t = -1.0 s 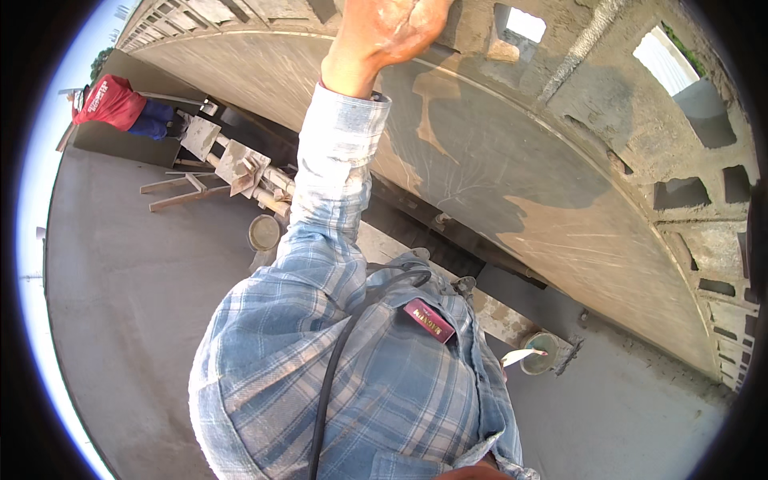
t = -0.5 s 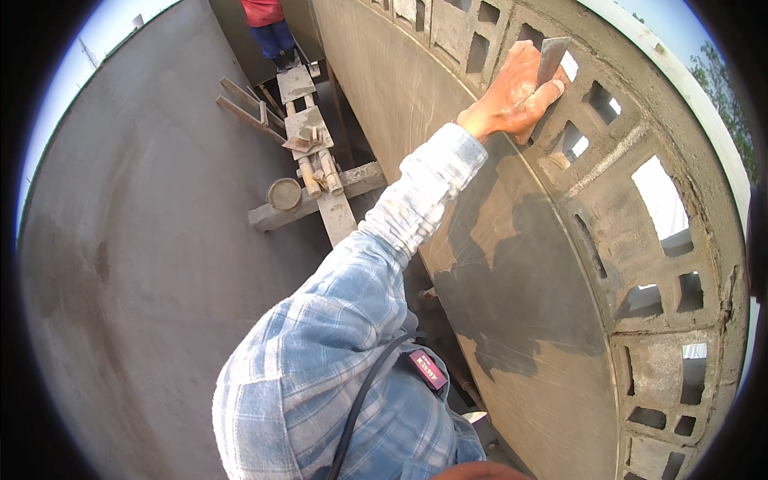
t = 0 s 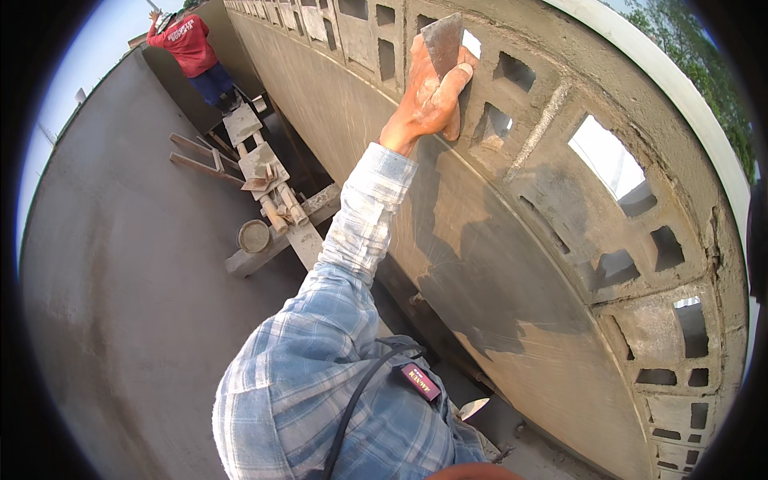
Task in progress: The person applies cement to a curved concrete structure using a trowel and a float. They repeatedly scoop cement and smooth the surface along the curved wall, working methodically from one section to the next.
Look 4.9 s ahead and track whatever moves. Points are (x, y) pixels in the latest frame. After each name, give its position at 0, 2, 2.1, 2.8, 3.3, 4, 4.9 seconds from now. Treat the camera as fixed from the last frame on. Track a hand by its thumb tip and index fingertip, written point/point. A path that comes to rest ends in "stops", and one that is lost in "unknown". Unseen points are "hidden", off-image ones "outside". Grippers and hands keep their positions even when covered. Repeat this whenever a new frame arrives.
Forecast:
left hand: (466, 71)/(471, 72) (447, 52)/(444, 25) (444, 54)/(444, 27) (438, 56)/(438, 30) (435, 58)/(442, 32) (444, 60)/(445, 34) (444, 59)/(442, 33)

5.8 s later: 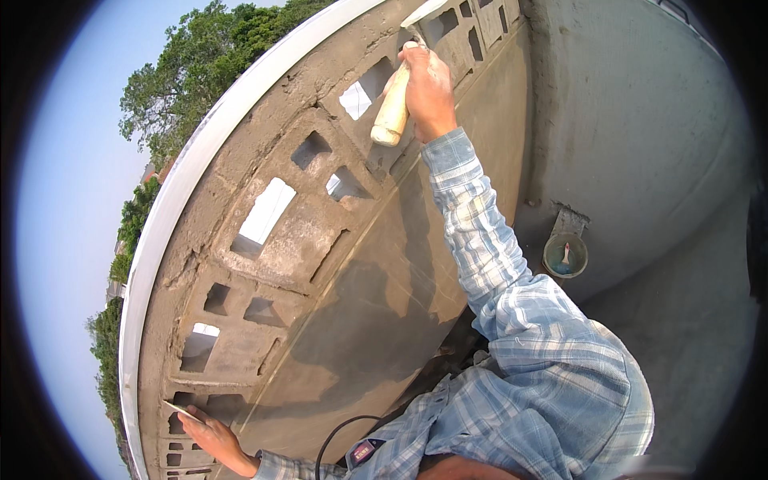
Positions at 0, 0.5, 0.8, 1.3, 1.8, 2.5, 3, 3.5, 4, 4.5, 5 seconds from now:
pointed trowel with wooden handle: (407, 56) (410, 63) (437, 58) (436, 58) (408, 60) (434, 54) (400, 60) (393, 72) (389, 73) (392, 76) (394, 85)
right hand: (422, 42)/(402, 63) (416, 46)/(399, 69) (420, 44)/(404, 64) (430, 41)/(410, 55) (427, 50)/(405, 68) (441, 43)/(420, 54) (428, 47)/(406, 62) (413, 56)/(389, 76) (411, 62)/(392, 76) (402, 62)/(383, 83) (389, 76)/(370, 96)

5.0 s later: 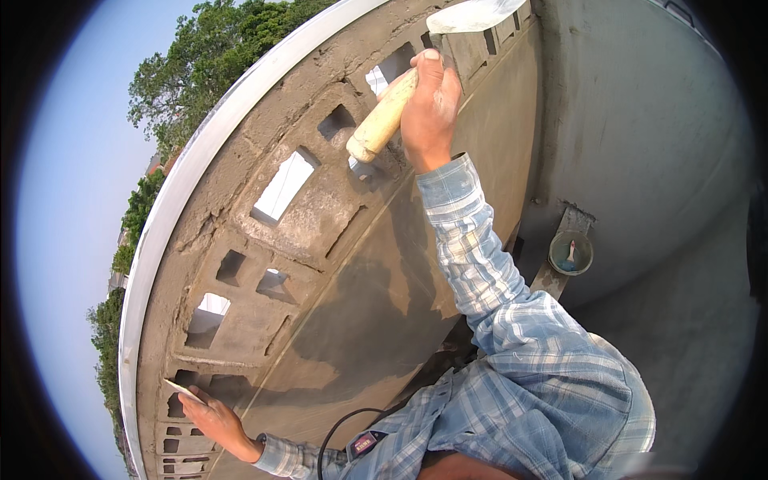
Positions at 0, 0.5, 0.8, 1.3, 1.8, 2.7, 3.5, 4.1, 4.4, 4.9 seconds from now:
pointed trowel with wooden handle: (422, 66) (435, 70) (406, 75) (443, 62) (427, 60) (496, 110) (443, 46) (475, 37) (457, 34) (450, 39)
left hand: (200, 394)/(181, 389) (200, 393)/(180, 388) (203, 398)/(181, 388) (198, 390)/(179, 387) (196, 395)/(179, 392) (198, 398)/(175, 387) (197, 398)/(175, 387) (212, 399)/(177, 395) stops
right hand: (418, 56)/(398, 76) (417, 59)/(394, 81) (410, 63)/(388, 85) (449, 49)/(423, 66) (435, 44)/(411, 62) (498, 104)/(485, 115) (450, 37)/(433, 46) (475, 26)/(456, 34) (464, 21)/(452, 33) (455, 28)/(442, 36)

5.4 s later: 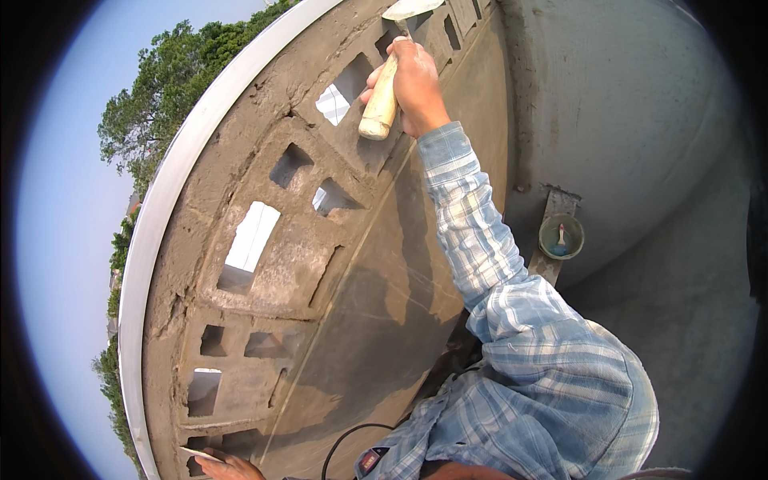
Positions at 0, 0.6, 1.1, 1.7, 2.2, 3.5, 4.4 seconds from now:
pointed trowel with wooden handle: (397, 52) (397, 79) (378, 69) (376, 62) (371, 64) (379, 67) (387, 47)
right hand: (398, 44)/(385, 57) (409, 68)/(388, 77) (379, 49)/(370, 68) (390, 46)/(376, 56) (392, 44)/(377, 56) (391, 45)/(371, 65) (416, 27)/(393, 44)

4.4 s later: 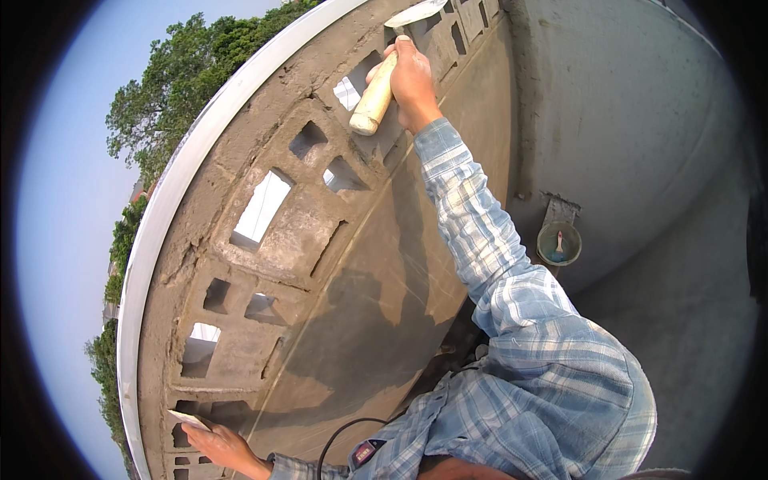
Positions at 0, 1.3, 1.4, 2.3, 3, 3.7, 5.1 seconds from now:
pointed trowel with wooden handle: (397, 48) (397, 56) (397, 56) (386, 68) (391, 59) (469, 125) (575, 264)
small flat plastering float: (188, 420) (190, 425) (190, 424) (189, 419) (191, 426) (190, 427) (193, 447)
left hand: (207, 431)/(181, 424) (208, 433)/(181, 427) (209, 434)/(181, 428) (208, 430)/(180, 423) (209, 438)/(181, 431) (209, 431)/(182, 426) (187, 433)/(183, 445)
right hand: (423, 31)/(403, 46) (405, 43)/(382, 64) (401, 43)/(381, 65) (396, 51)/(378, 74) (413, 42)/(393, 61) (477, 118)/(457, 130) (577, 275)/(584, 278)

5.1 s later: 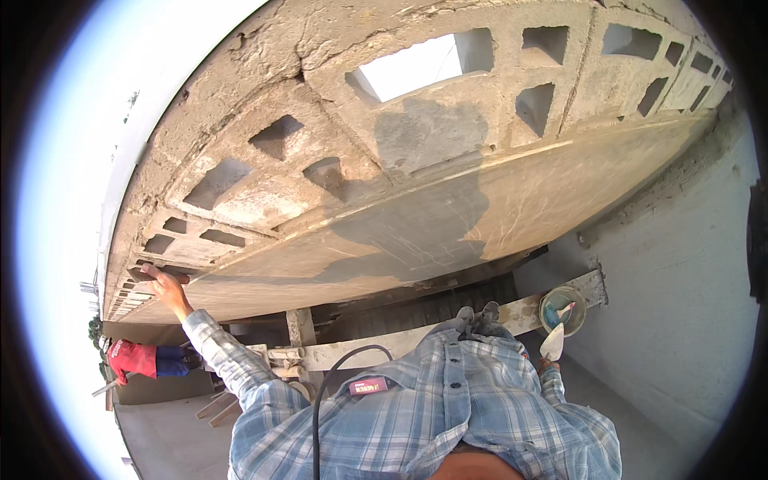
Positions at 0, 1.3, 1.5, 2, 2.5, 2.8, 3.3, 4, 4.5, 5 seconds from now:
pointed trowel with wooden handle: (552, 347) (576, 290) (608, 261) (650, 59) (558, 3) (487, 59) (506, 40) (579, 6) outside outside
small flat plastering float: (146, 274) (247, 215) (231, 206) (227, 198) (232, 192) (235, 196) (231, 203) (227, 201) (230, 188) (229, 189)
left hand: (145, 266)/(141, 266) (242, 211)/(225, 185) (243, 198)/(227, 183) (242, 183)/(230, 182) (247, 179)/(235, 177) (245, 180)/(236, 177) (242, 185)/(232, 181) (242, 188)/(231, 184) (244, 175)/(233, 176) (242, 176)/(233, 173)
right hand: (542, 356)/(545, 363) (568, 303)/(574, 298) (591, 284)/(600, 280) (683, 155)/(677, 125) (634, 91)/(627, 44) (570, 95)/(579, 54) (581, 83)/(597, 57) (634, 71)/(644, 52) (621, 37)/(634, 29) (607, 36)/(627, 30)

